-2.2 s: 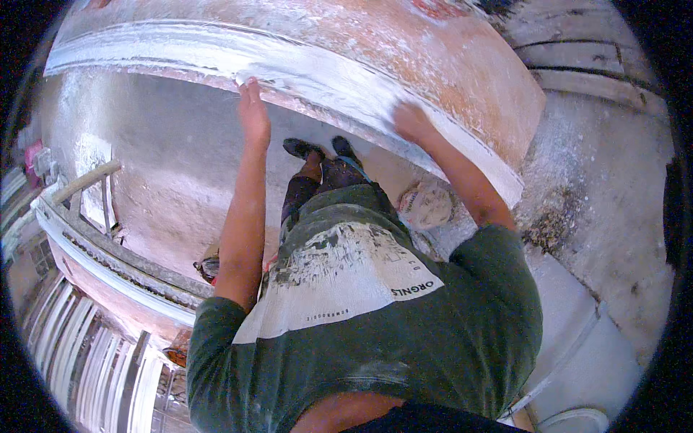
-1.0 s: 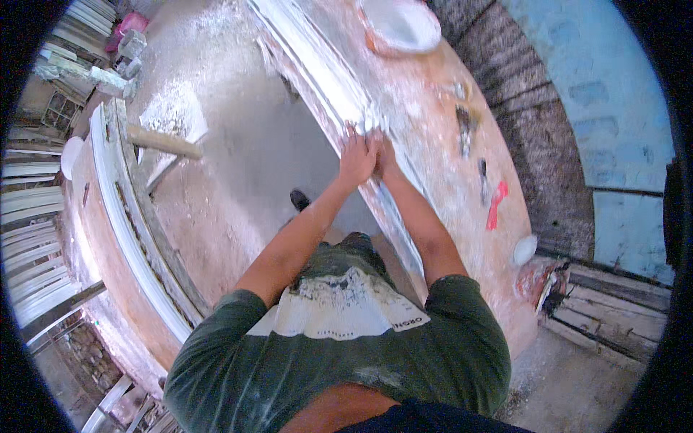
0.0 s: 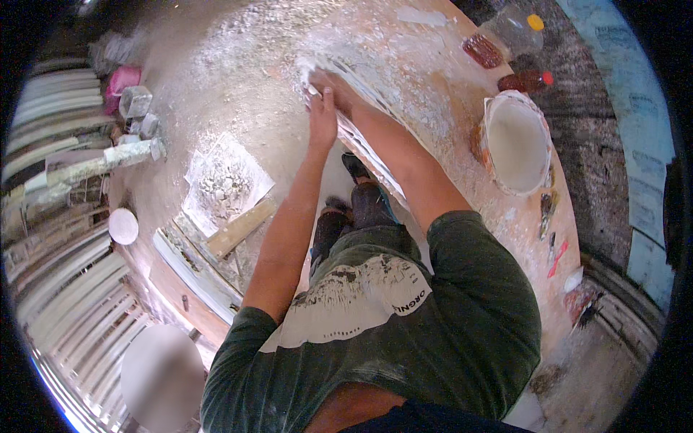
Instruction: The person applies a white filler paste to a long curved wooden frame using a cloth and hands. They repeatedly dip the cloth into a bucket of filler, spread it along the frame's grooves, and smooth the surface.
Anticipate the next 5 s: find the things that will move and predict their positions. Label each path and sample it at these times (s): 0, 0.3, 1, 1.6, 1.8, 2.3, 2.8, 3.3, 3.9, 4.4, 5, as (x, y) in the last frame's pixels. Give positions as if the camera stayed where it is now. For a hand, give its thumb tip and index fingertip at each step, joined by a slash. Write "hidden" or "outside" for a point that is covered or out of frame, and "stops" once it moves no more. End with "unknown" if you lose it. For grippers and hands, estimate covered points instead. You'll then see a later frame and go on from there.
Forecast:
left hand: (330, 93)/(330, 95) (307, 94)/(310, 94) (307, 77)/(316, 78) (341, 74)/(352, 78) (387, 96)/(385, 90) (472, 216)/(474, 203) (432, 295)/(439, 281) (420, 356)/(426, 343) (473, 315)/(473, 299) (512, 299)/(510, 293) (492, 351)/(492, 346)
right hand: (317, 95)/(311, 84) (401, 169)/(396, 156) (339, 85)/(357, 79) (404, 153)/(412, 148) (432, 182)/(442, 178) (438, 291)/(448, 295) (260, 313)/(255, 316) (307, 358)/(305, 359) (386, 366)/(387, 367) (461, 366)/(462, 367) (415, 393)/(414, 394)

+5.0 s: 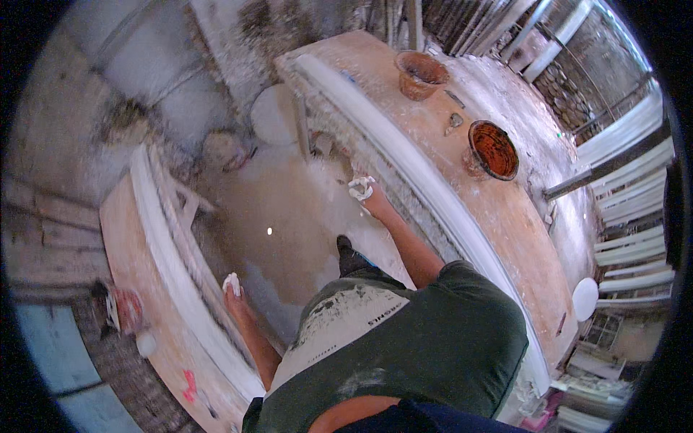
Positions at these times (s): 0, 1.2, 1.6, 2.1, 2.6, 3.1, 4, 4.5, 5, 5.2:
thin dark cord loop: hidden hidden hidden (441, 78) (457, 259) (449, 389) outside outside outside outside
left hand: (229, 283)/(228, 276) (303, 63)/(303, 65) (317, 56)/(316, 58) (415, 76)/(420, 80) (454, 265)/(452, 267) (443, 385)/(442, 385) outside outside outside outside
right hand: (353, 192)/(354, 185) (443, 81)/(447, 81) (431, 82)/(437, 85) (443, 90)/(445, 98) (462, 273)/(474, 282) (454, 400)/(455, 403) outside outside outside outside

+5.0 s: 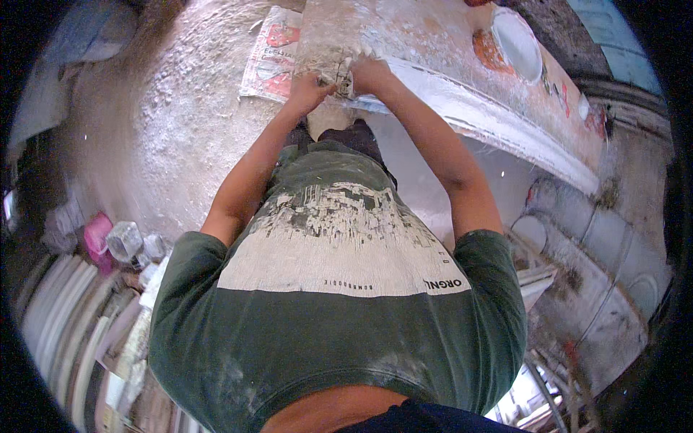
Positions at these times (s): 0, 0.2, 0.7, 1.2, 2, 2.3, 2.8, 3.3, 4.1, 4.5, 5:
thin dark cord loop: (340, 78) (338, 86) (340, 72) (343, 67) (344, 71) (346, 71) (335, 69) (345, 77) (340, 71) (353, 69) (343, 68)
left hand: (335, 87)/(327, 86) (335, 96)/(327, 90) (325, 72)/(317, 72) (329, 64)/(324, 69) (330, 71)/(321, 73) (332, 75)/(324, 79) (331, 88)/(327, 83) (336, 87)/(330, 86) (322, 71)/(312, 60) (345, 56)/(333, 38) (323, 64)/(314, 54)
right hand: (353, 85)/(354, 70) (352, 93)/(353, 81) (358, 88)/(361, 82) (367, 82)/(372, 64) (438, 92)/(451, 97) (382, 105)/(390, 95) (348, 73)/(352, 61) (372, 64)/(378, 56) (362, 106)/(370, 92) (339, 113)/(359, 98) (359, 107)/(366, 89)

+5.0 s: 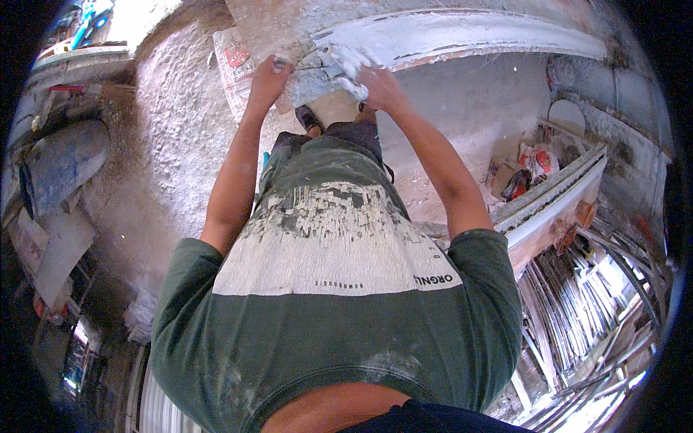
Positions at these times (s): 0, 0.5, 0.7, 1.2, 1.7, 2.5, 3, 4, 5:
left hand: (290, 65)/(276, 60) (277, 56)/(267, 47) (300, 49)/(287, 38) (342, 64)/(346, 56) (321, 78)/(326, 69) (396, 51)/(402, 29) (409, 57)/(419, 40) (335, 71)/(339, 56) (389, 57)/(397, 43)
right hand: (348, 85)/(344, 65) (348, 95)/(343, 90) (360, 79)/(360, 73) (372, 71)/(382, 56) (312, 60)/(323, 47) (417, 28)/(428, 22) (458, 27)/(470, 28) (377, 58)/(382, 56) (430, 45)/(442, 40)

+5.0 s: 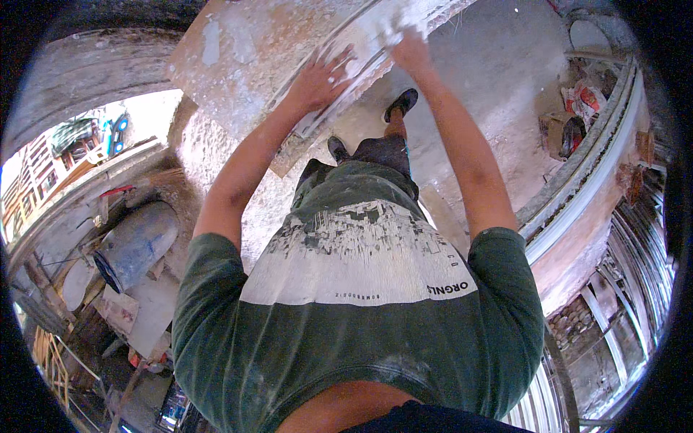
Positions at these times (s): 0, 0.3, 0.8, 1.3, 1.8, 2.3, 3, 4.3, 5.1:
left hand: (346, 82)/(348, 63) (306, 134)/(307, 111) (341, 103)/(347, 84) (443, 3)/outside outside (442, 8)/outside (349, 76)/(342, 53) outside (371, 58)/(365, 33)
right hand: (385, 43)/(398, 29) (312, 121)/(314, 93) (357, 77)/(371, 65) outside outside outside (366, 37)/(369, 29) outside (402, 13)/(407, 2)

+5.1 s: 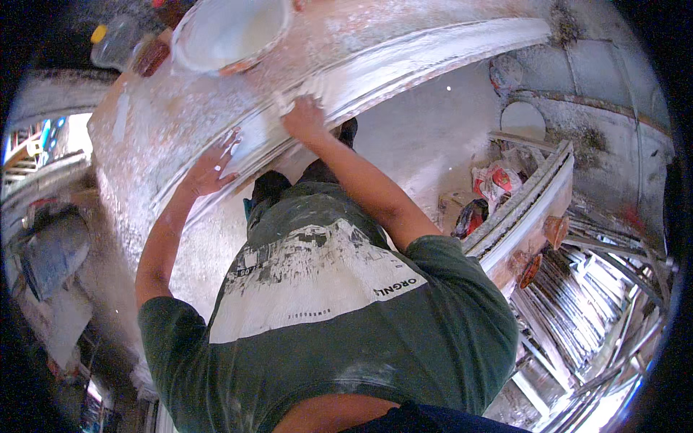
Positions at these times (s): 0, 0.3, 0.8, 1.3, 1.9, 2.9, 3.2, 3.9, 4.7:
left hand: (235, 173)/(236, 145) (296, 126)/(298, 101) (444, 58)/(440, 42) (381, 90)/(391, 67) (415, 74)/(416, 59) (289, 144)/(296, 123) (365, 97)/(373, 82) (408, 82)/(412, 71) (374, 87)/(379, 67)
right hand: (285, 117)/(297, 101) (404, 49)/(414, 48) (460, 49)/(466, 48) (402, 65)/(408, 58) (439, 64)/(443, 68) (329, 115)/(345, 87) (383, 81)/(391, 76) (430, 71)/(431, 66) (395, 74)/(402, 68)

